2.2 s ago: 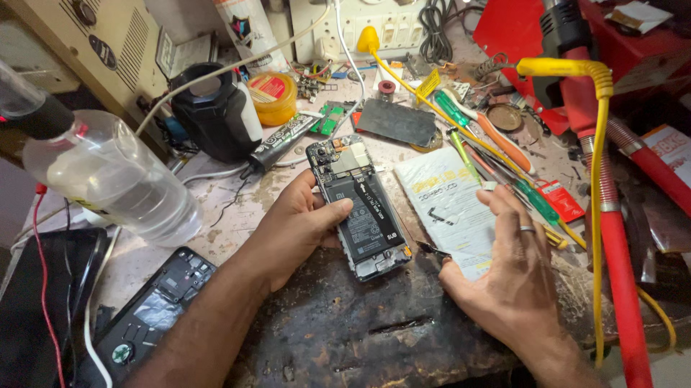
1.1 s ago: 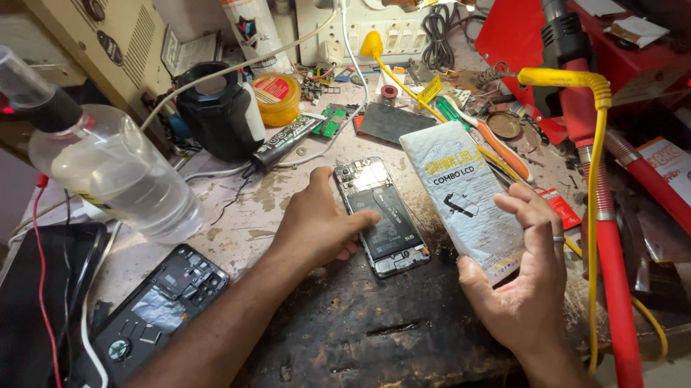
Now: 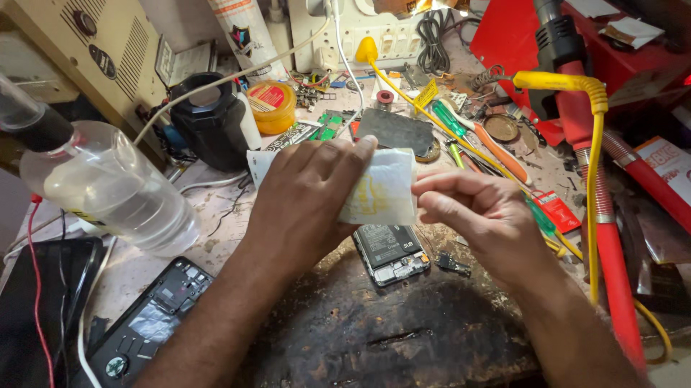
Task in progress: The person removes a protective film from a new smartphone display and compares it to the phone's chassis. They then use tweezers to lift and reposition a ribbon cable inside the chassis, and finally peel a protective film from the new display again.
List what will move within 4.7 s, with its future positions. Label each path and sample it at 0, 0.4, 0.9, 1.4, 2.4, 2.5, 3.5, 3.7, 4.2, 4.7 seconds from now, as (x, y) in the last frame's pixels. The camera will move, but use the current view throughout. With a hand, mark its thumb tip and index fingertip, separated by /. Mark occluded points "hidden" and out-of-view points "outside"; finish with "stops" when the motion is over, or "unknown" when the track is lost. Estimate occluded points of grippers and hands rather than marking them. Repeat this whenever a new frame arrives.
white LCD packaging sleeve: (351, 188) (350, 191) (325, 183) (337, 76) (427, 87) (453, 105) (435, 130) stops
new phone display with green backing film: hidden (431, 185) (441, 160) (445, 149) (437, 214) (445, 215) (445, 170) (422, 148) (417, 163) (459, 157)
left hand: (355, 220)/(369, 137) (368, 240)/(370, 135) (336, 247)/(315, 123) (367, 53)/(306, 38) (410, 83)/(401, 73) (425, 99)/(411, 86) (394, 126)/(396, 120) (337, 130)/(370, 144) (376, 155)/(362, 118) (440, 196)/(421, 174)
right hand: (429, 199)/(417, 190) (441, 168)/(426, 175) (529, 132)/(495, 130) (516, 149)/(508, 130) (500, 156)/(479, 142) (510, 150)/(490, 133) (522, 150)/(511, 126) (488, 158)/(488, 138) (484, 159)/(422, 169) (514, 157)/(438, 152)

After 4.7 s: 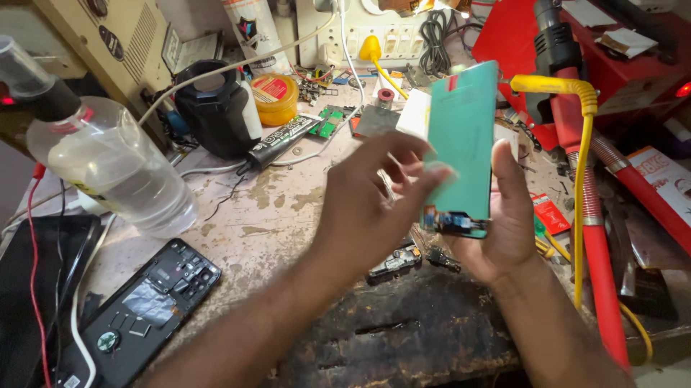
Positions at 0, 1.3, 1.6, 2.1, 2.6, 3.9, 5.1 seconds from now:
opened phone chassis with battery: (393, 260) (393, 260) (393, 260) (393, 260) (393, 260) (386, 193) (361, 151)
new phone display with green backing film: (461, 149) (541, 137) (534, 135) (526, 137) (513, 139) (456, 163) (464, 152)
left hand: (442, 183)/(423, 162) (460, 212)/(451, 189) (439, 198)/(444, 188) (446, 205)/(441, 185) (427, 180)/(422, 186) (406, 201)/(353, 158) (389, 144)/(350, 133)
right hand: (515, 149)/(441, 143) (593, 147)/(512, 114) (588, 151)/(511, 116) (576, 143)/(499, 127) (570, 146)/(491, 124) (481, 150)/(439, 160) (490, 160)/(456, 145)

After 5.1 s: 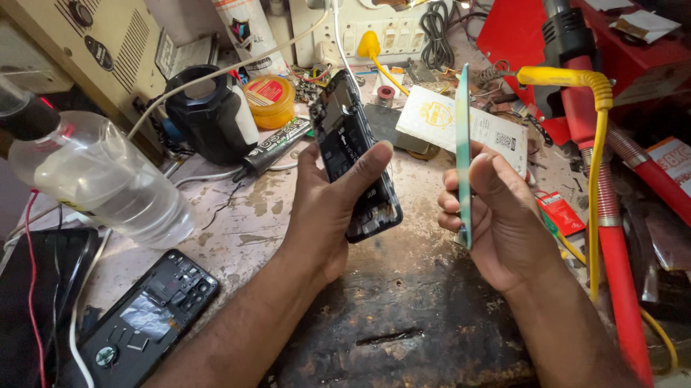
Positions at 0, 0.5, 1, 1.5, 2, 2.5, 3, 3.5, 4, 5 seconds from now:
opened phone chassis with battery: (355, 157) (362, 164) (377, 172) (378, 175) (384, 179) (364, 148) (375, 142) (356, 146) (360, 163) (372, 183)
new phone display with green backing film: (464, 154) (432, 170) (426, 175) (423, 177) (419, 178) (460, 175) (471, 191) (407, 273) (434, 172) (415, 179)
left hand: (384, 149)/(346, 137) (358, 160)/(379, 145) (372, 167)/(399, 149) (382, 171)/(404, 144) (385, 181)/(413, 142) (378, 194)/(358, 98) (399, 185)/(356, 98) (390, 184)/(354, 126) (334, 161)/(388, 125) (368, 180)/(425, 154)
right hand: (491, 162)/(455, 146) (446, 187)/(435, 143) (434, 195)/(436, 137) (434, 198)/(432, 146) (434, 197)/(426, 144) (474, 195)/(461, 141) (499, 202)/(465, 147) (439, 313)/(395, 211) (444, 197)/(433, 152) (428, 200)/(422, 149)

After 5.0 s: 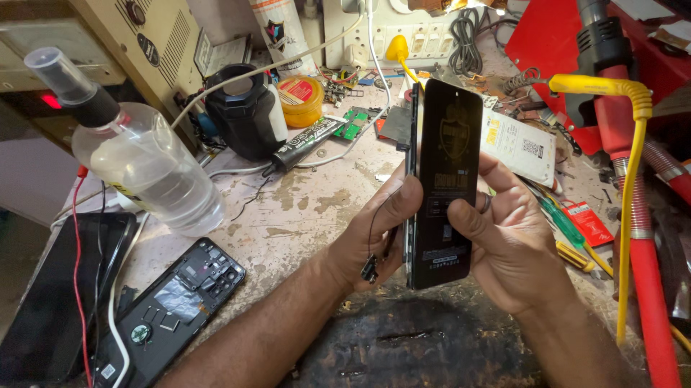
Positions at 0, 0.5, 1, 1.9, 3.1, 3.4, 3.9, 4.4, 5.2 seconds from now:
opened phone chassis with battery: (412, 183) (416, 184) (417, 185) (397, 170) (381, 180) (385, 178) (399, 186) (408, 189) (399, 183)
new phone display with green backing film: (446, 183) (435, 186) (430, 186) hidden hidden hidden hidden hidden hidden
left hand: (405, 181)/(458, 159) (415, 191)/(458, 163) (423, 203)/(452, 150) (439, 175)/(392, 154) (365, 143)/(416, 144) (398, 176)/(421, 146) (415, 216)/(434, 154) (455, 231)/(452, 159) (430, 194)/(439, 139)
right hand: (459, 204)/(454, 154) (432, 216)/(437, 162) (432, 219)/(437, 165) (432, 223)/(410, 201) (428, 226)/(426, 198) (429, 244)/(434, 201) (463, 242)/(470, 221) (484, 217)/(473, 201) (481, 239)/(491, 214)

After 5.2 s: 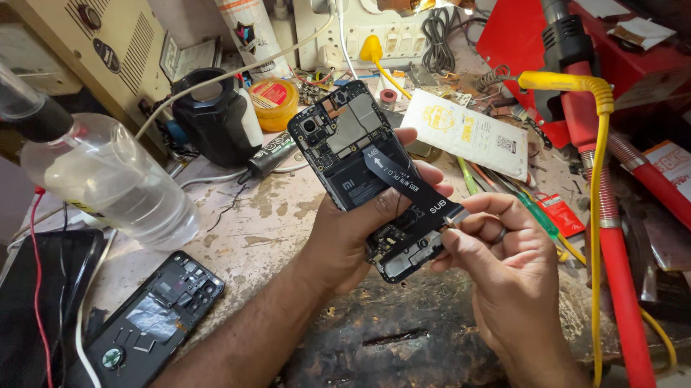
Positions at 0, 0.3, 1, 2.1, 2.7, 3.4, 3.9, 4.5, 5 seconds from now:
opened phone chassis with battery: (371, 181) (366, 181) (373, 200) (383, 201) (411, 219) (390, 205) (385, 203) (387, 208) (393, 209)
left hand: (401, 192)/(409, 136) (393, 181)/(404, 135) (370, 166)/(406, 163) (391, 195)/(423, 168) (452, 254)/(463, 211) (412, 200)/(431, 165) (409, 195)/(424, 165) (407, 191)/(428, 174) (408, 192)/(429, 178)
right hand: (455, 233)/(464, 207) (456, 245)/(461, 224) (436, 278)/(441, 243) (437, 273)/(432, 229) (447, 216)/(448, 194) (448, 298)/(473, 274) (447, 274)/(458, 265) (449, 294)/(459, 274) (446, 294)/(478, 277)

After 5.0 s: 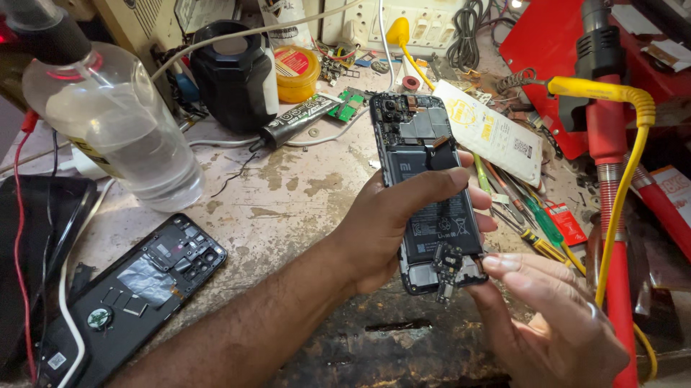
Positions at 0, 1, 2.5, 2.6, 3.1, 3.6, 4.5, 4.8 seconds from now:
opened phone chassis with battery: (428, 192) (430, 204) stops
left hand: (454, 174)/(467, 166) (429, 141)/(462, 185) (383, 135)/(467, 186) (385, 136)/(468, 187) (383, 142)/(467, 190) (384, 145)/(469, 187) (385, 146)/(470, 186) (380, 143)/(469, 181)
right hand: (473, 285)/(514, 271) (479, 279)/(559, 242) (467, 299)/(486, 263) (464, 300)/(485, 264) (465, 291)/(487, 257) (464, 288)/(489, 258) (468, 285)/(489, 257) (469, 288)/(491, 256)

